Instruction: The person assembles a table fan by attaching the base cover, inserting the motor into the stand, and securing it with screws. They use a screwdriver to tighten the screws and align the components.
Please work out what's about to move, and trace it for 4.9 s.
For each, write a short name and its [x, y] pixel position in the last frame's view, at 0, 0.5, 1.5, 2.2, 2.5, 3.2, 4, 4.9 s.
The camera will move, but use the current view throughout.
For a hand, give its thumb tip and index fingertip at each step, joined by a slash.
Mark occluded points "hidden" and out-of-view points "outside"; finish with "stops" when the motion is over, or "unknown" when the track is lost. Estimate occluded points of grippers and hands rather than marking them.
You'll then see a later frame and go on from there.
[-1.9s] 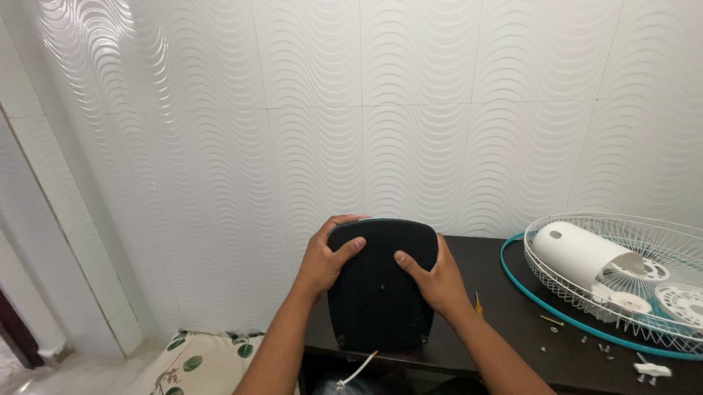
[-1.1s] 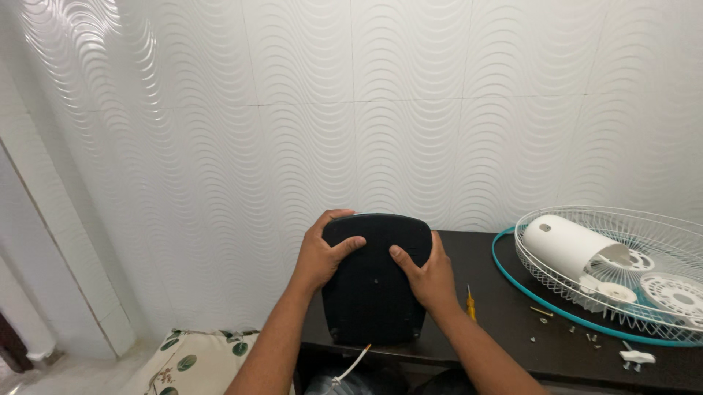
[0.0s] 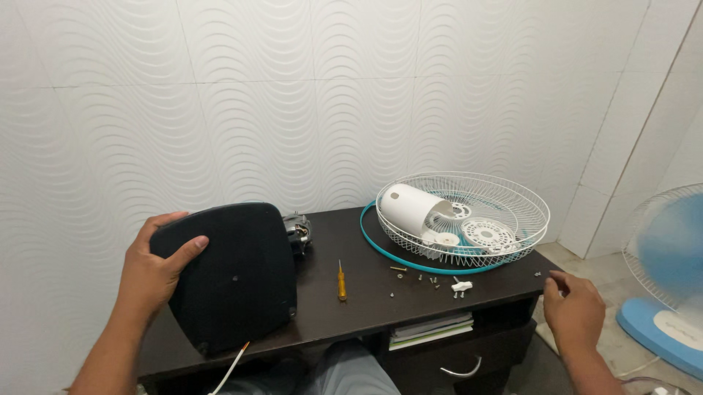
small silver screw: [462, 294] [462, 294] [462, 294] [462, 294] [462, 293] [437, 257] [268, 220] [271, 218]
left hand: [206, 240]/[186, 221] [209, 240]/[189, 220] [203, 240]/[183, 220] [205, 241]/[184, 221] [206, 242]/[186, 221] [205, 240]/[185, 220] [220, 243]/[212, 217] [223, 243]/[215, 219]
right hand: [549, 280]/[554, 274] [535, 275]/[537, 267] [400, 324]/[403, 314] [467, 295]/[468, 284] [463, 296]/[466, 289] [452, 257]/[450, 259] [269, 226]/[267, 221] [269, 221]/[276, 219]

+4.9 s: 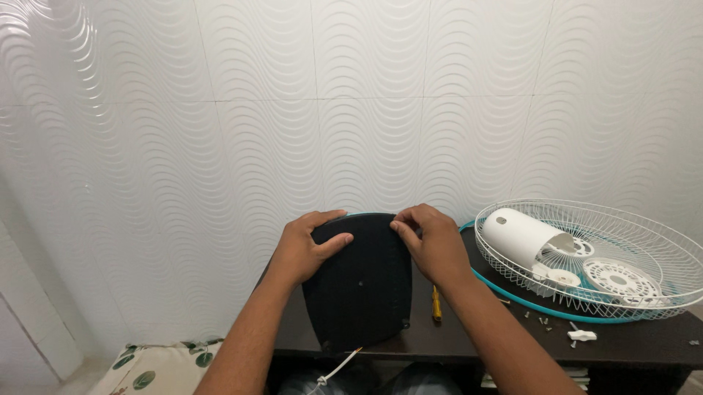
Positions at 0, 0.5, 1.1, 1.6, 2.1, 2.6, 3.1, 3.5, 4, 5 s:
small silver screw: [392, 224] [395, 221] [397, 222] [398, 223] [396, 221] [398, 224] [398, 221] [401, 218] [406, 214] [406, 214]
right hand: [394, 227]/[398, 225] [395, 224]/[393, 212] [397, 225]/[400, 213] [397, 228]/[399, 218] [395, 223]/[407, 220] [398, 228]/[409, 229] [397, 224]/[408, 227] [397, 221]/[408, 226] [497, 307]/[495, 303] [580, 343]/[595, 344]

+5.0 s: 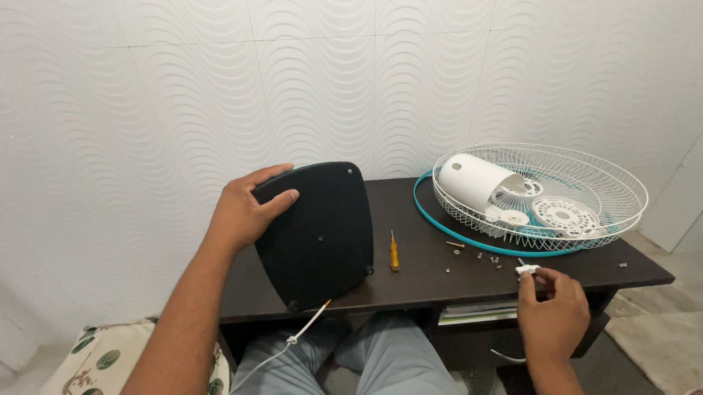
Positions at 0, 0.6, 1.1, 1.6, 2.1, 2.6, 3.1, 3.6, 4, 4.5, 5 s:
black fan base with teal rim: [321, 238] [323, 237] [324, 234] [324, 235] [324, 233] [324, 238] [318, 236] [298, 231] [298, 242] [315, 235] [317, 236]
small silver screw: [350, 170] [350, 170] [350, 170] [350, 170] [350, 170] [350, 170] [329, 164] [241, 175] [221, 206] [220, 213] [195, 223]
small silver screw: [520, 279] [520, 276] hidden hidden hidden hidden hidden hidden hidden [269, 286] [268, 292]
left hand: [295, 198]/[290, 172] [301, 197]/[294, 172] [299, 194]/[293, 169] [299, 196]/[293, 171] [297, 196]/[291, 171] [301, 195]/[294, 168] [281, 214]/[270, 172] [242, 243]/[228, 220] [241, 258]/[238, 253] [252, 262]/[270, 268] [258, 266]/[268, 279]
right hand: [525, 276]/[537, 275] [515, 277]/[528, 275] [522, 277]/[530, 278] [518, 279]/[531, 287] [516, 278]/[529, 288] [518, 279]/[525, 280] [518, 282]/[523, 277] [520, 277]/[529, 279] [370, 283]/[375, 278] [273, 289]/[270, 278] [273, 296]/[270, 290]

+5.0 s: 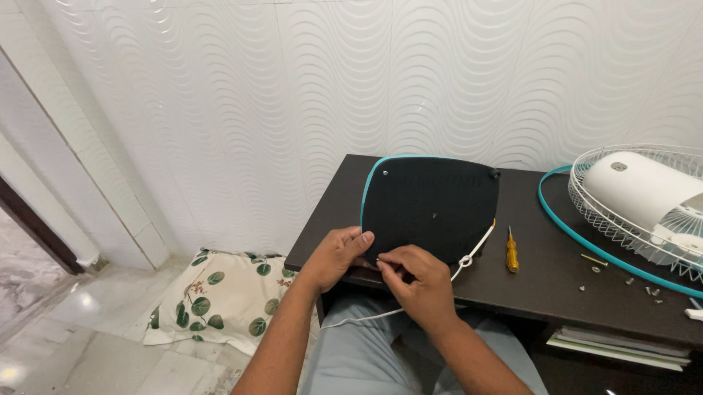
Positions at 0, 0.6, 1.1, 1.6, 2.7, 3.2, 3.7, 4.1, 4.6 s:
black fan base with teal rim: [434, 215] [436, 214] [437, 213] [439, 212] [436, 212] [424, 203] stops
yellow screwdriver: [511, 250] [511, 250] [511, 250] [511, 250] [511, 250] [507, 242] [420, 251] [392, 265] [390, 261]
small silver screw: [378, 259] [378, 257] [375, 259] hidden hidden [367, 244] stops
left hand: [371, 232]/[375, 247] [372, 233]/[376, 248] [377, 236]/[380, 247] [376, 238]/[384, 244] [376, 235]/[385, 242] [364, 216]/[375, 226] stops
right hand: [382, 264]/[381, 257] [380, 264]/[381, 259] [375, 264]/[386, 263] [378, 262]/[387, 260] [386, 259]/[394, 259] [499, 252]/[516, 242] [427, 265]/[431, 249] [397, 280]/[399, 262] [398, 277]/[399, 261]

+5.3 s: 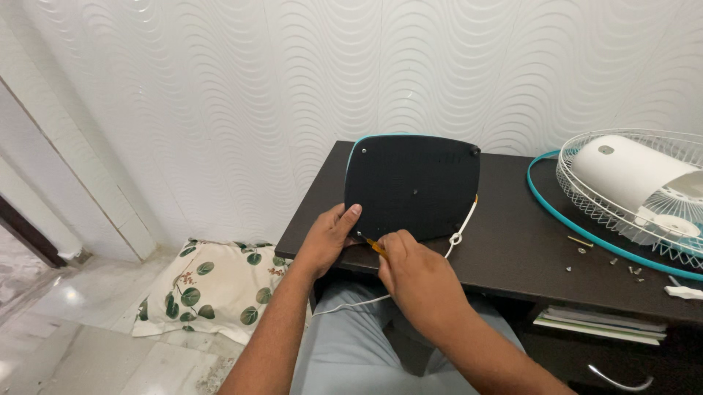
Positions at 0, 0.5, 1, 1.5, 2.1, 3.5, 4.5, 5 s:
yellow screwdriver: [378, 247] [374, 246] [373, 240] [367, 238] [365, 238] [369, 239] [369, 241] [364, 238]
right hand: [377, 261]/[387, 249] [377, 259]/[384, 243] [381, 237]/[388, 236] [372, 245]/[390, 255] [369, 240]/[388, 246] [378, 254]/[380, 239] [377, 256]/[383, 245] [370, 251]/[381, 247]

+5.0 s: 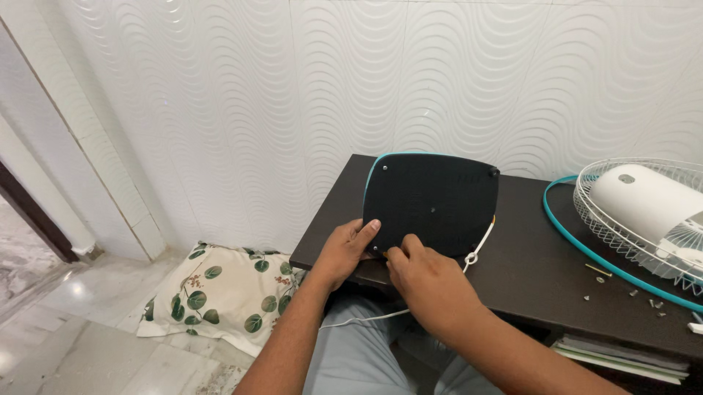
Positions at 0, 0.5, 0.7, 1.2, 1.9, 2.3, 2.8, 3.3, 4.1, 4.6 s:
right hand: [389, 266]/[400, 263] [396, 270]/[403, 257] [398, 281]/[395, 265] [392, 272]/[401, 258] [386, 267]/[396, 263] [389, 256]/[391, 262] [390, 269]/[391, 262] [391, 262]/[395, 250] [396, 259]/[395, 261] [410, 279]/[390, 250]

